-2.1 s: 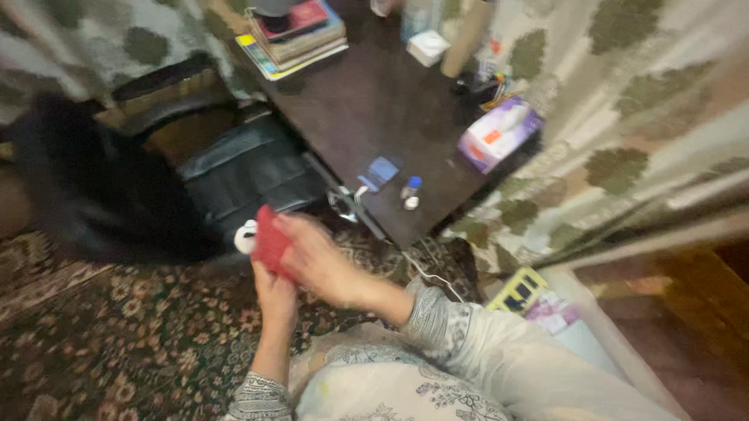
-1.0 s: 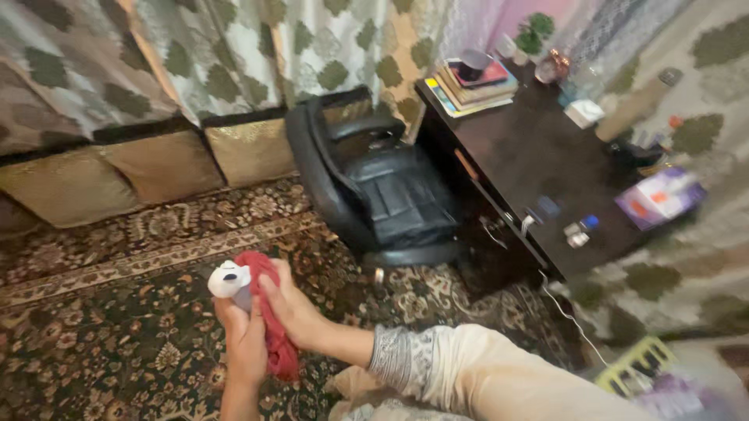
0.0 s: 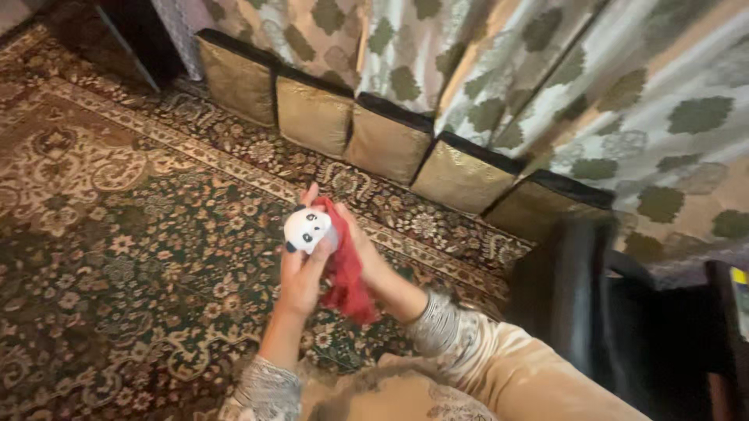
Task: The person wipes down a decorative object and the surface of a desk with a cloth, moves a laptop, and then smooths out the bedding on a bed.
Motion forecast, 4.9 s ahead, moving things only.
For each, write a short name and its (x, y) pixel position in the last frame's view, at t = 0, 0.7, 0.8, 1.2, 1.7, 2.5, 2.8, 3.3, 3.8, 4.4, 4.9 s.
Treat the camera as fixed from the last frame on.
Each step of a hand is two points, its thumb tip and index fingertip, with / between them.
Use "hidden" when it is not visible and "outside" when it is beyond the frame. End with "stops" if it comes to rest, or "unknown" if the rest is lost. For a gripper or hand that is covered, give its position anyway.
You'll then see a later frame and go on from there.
panda figurine: (310, 232) (96, 149) (65, 129) (28, 36) outside outside outside outside outside outside outside
red cloth: (345, 269) (147, 184) (121, 170) (103, 75) outside outside outside outside outside outside outside
left hand: (322, 237)/(317, 206) (107, 150)/(96, 128) (82, 129)/(83, 115) (30, 36)/(33, 14) outside outside outside outside outside outside outside
right hand: (347, 211)/(321, 210) (112, 132)/(100, 132) (104, 130)/(113, 126) (75, 51)/(55, 61) outside outside outside outside outside outside outside

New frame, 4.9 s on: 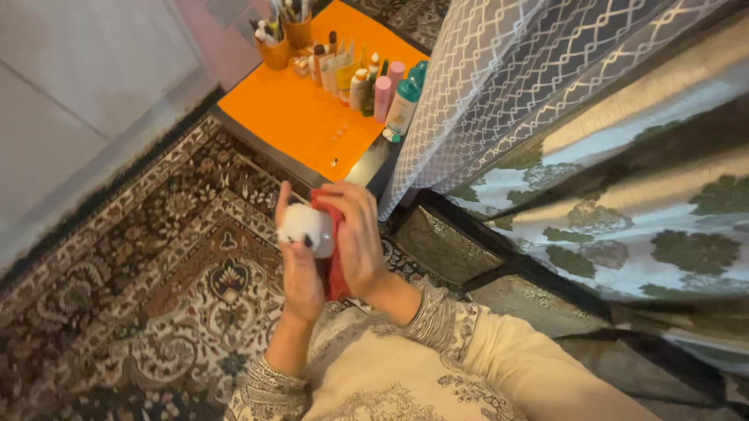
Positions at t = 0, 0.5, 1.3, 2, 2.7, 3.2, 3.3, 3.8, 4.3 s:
panda figurine: (307, 229) (253, 158) (324, 170) (329, 186) (336, 193) (307, 173) (309, 179) (249, 130) (257, 102)
red cloth: (335, 248) (276, 196) (350, 253) (336, 211) (362, 231) (315, 210) (317, 221) (278, 193) (271, 163)
left hand: (303, 245)/(296, 190) (265, 166)/(267, 143) (338, 188)/(330, 159) (343, 211)/(335, 172) (331, 208)/(340, 169) (318, 201)/(317, 175) (316, 202)/(315, 173) (238, 139)/(257, 126) (241, 106)/(276, 106)
right hand: (330, 234)/(323, 202) (256, 196)/(278, 149) (363, 210)/(347, 190) (354, 158)/(343, 152) (364, 246)/(353, 197) (336, 184)/(347, 168) (344, 182)/(335, 170) (298, 162)/(285, 154) (284, 136)/(292, 128)

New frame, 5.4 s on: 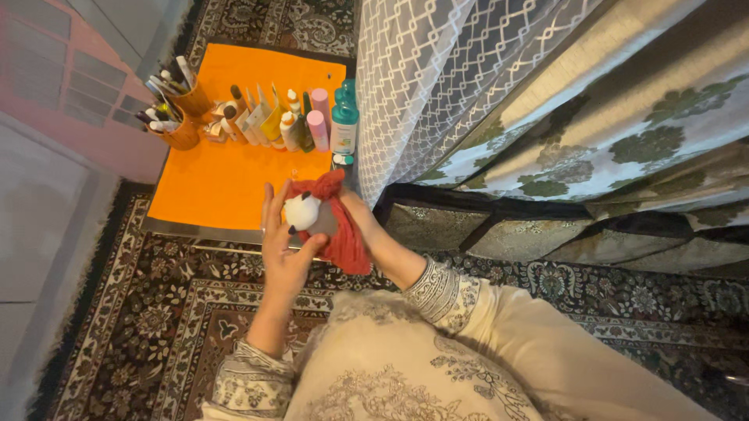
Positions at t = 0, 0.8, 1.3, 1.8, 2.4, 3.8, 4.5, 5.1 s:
panda figurine: (310, 215) (318, 195) (297, 190) (184, 140) (207, 124) (204, 119) stops
red cloth: (339, 228) (349, 216) (347, 206) (319, 212) (296, 247) (299, 232) (303, 229) (301, 225)
left hand: (328, 236)/(311, 206) (337, 227)/(319, 190) (315, 204)/(298, 179) (200, 144)/(177, 135) (216, 120)/(201, 114) (204, 161)/(188, 148) (205, 113)/(194, 107) (193, 111)/(202, 105)
right hand: (336, 185)/(303, 192) (358, 224)/(351, 184) (349, 189)/(345, 177) (324, 196)/(330, 191) (307, 233)/(316, 230) (309, 220)/(318, 217) (311, 217)/(318, 214) (311, 214)/(315, 214)

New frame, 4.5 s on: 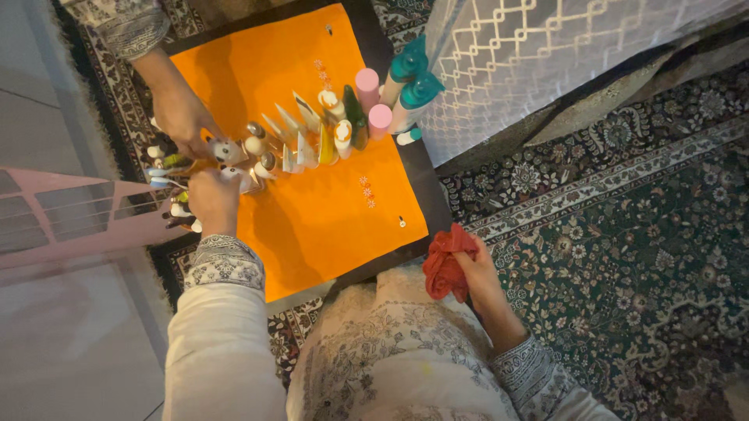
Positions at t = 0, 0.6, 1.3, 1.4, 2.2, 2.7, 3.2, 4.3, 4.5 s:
red cloth: (449, 262) (448, 260) (464, 253) (485, 249) outside outside outside outside outside
left hand: (238, 175)/(219, 174) (223, 180)/(226, 167) (313, 224)/(314, 211) (362, 232)/(367, 219) (731, 300)/outside outside outside outside outside
right hand: (453, 245)/(451, 234) (455, 245)/(452, 238) (469, 241)/(474, 229) (494, 236)/(502, 222) outside outside outside outside outside

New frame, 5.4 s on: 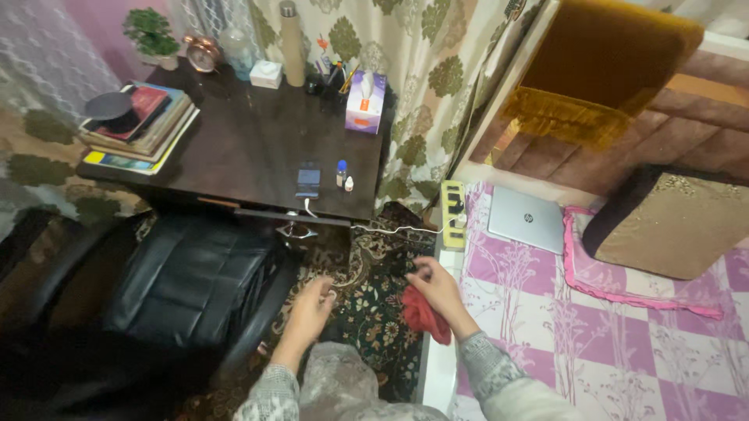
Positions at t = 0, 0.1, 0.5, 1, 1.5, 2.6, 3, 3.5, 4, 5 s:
red cloth: (424, 313) (406, 280) (376, 231) (368, 232) (379, 214) (400, 202) (384, 199) (374, 199) (328, 209) (295, 161)
smartphone in red case: (308, 180) (308, 180) (308, 180) (308, 180) (308, 180) (317, 184) (314, 185) (301, 204) (289, 218) (270, 208)
small blue-capped bottle: (341, 173) (341, 173) (341, 173) (331, 165) (263, 190) (314, 187) (314, 190) (308, 210) (293, 224) (272, 216)
small white dropper bottle: (349, 184) (349, 184) (349, 184) (347, 167) (354, 140) (298, 73) stops
left hand: (331, 296)/(329, 280) (333, 241)/(329, 223) (337, 183)/(330, 162) (339, 167)/(331, 158) (274, 180)/(266, 184) (332, 190)/(308, 188) (334, 187)/(311, 196) (324, 198)/(310, 213) (309, 207)/(287, 226) (288, 204)/(266, 216)
right hand: (410, 277)/(415, 262) (391, 241)/(397, 226) (357, 186)/(364, 169) (348, 180)/(351, 175) (358, 171)/(357, 157) (382, 154)/(383, 151) (364, 150)/(364, 150) (361, 139)/(362, 144) (328, 200)/(315, 189) (289, 157)/(278, 142)

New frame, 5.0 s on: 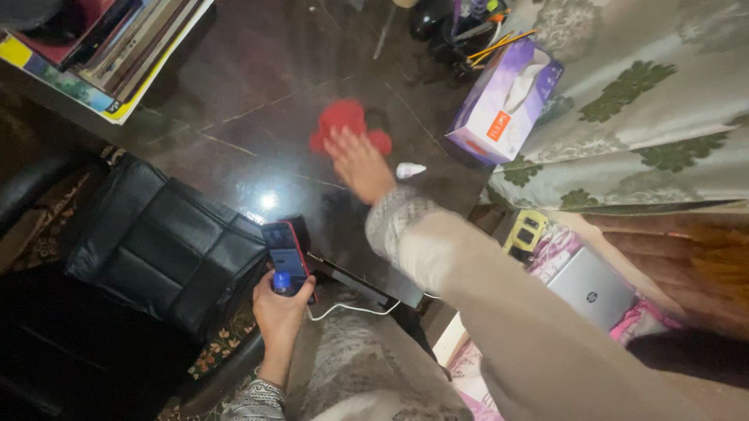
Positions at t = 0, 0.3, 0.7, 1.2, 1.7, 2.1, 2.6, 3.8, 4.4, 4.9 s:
red cloth: (346, 129) (327, 113) (296, 202) (334, 153) (384, 219) (377, 200) (458, 195) (370, 234) stops
smartphone in red case: (284, 253) (281, 256) (274, 266) (273, 250) (293, 232) (298, 228) (316, 227) hidden hidden hidden
small blue-capped bottle: (282, 282) (280, 285) (274, 290) (268, 279) (285, 255) (290, 251) (305, 250) hidden hidden hidden
small white dropper bottle: (410, 171) (410, 171) (410, 171) (410, 171) (410, 171) (391, 182) (486, 174) (444, 164) stops
silver HP laptop: (591, 295) (591, 295) (591, 295) (591, 295) (591, 295) (591, 295) (591, 295) (591, 295) (597, 294) (610, 332)
left hand: (310, 278)/(275, 274) (308, 280)/(269, 276) (302, 284)/(270, 283) (296, 274)/(264, 270) (314, 256)/(286, 251) (319, 255)/(291, 253) (332, 254)/(301, 243) unknown
right hand: (337, 168)/(328, 140) (322, 156)/(311, 127) (306, 245)/(289, 231) (311, 183)/(315, 156) (372, 222)/(378, 211) (372, 182)/(378, 168) (469, 171)/(477, 170) (578, 316)/(564, 311) (572, 302)/(558, 295) (603, 359)/(592, 351)

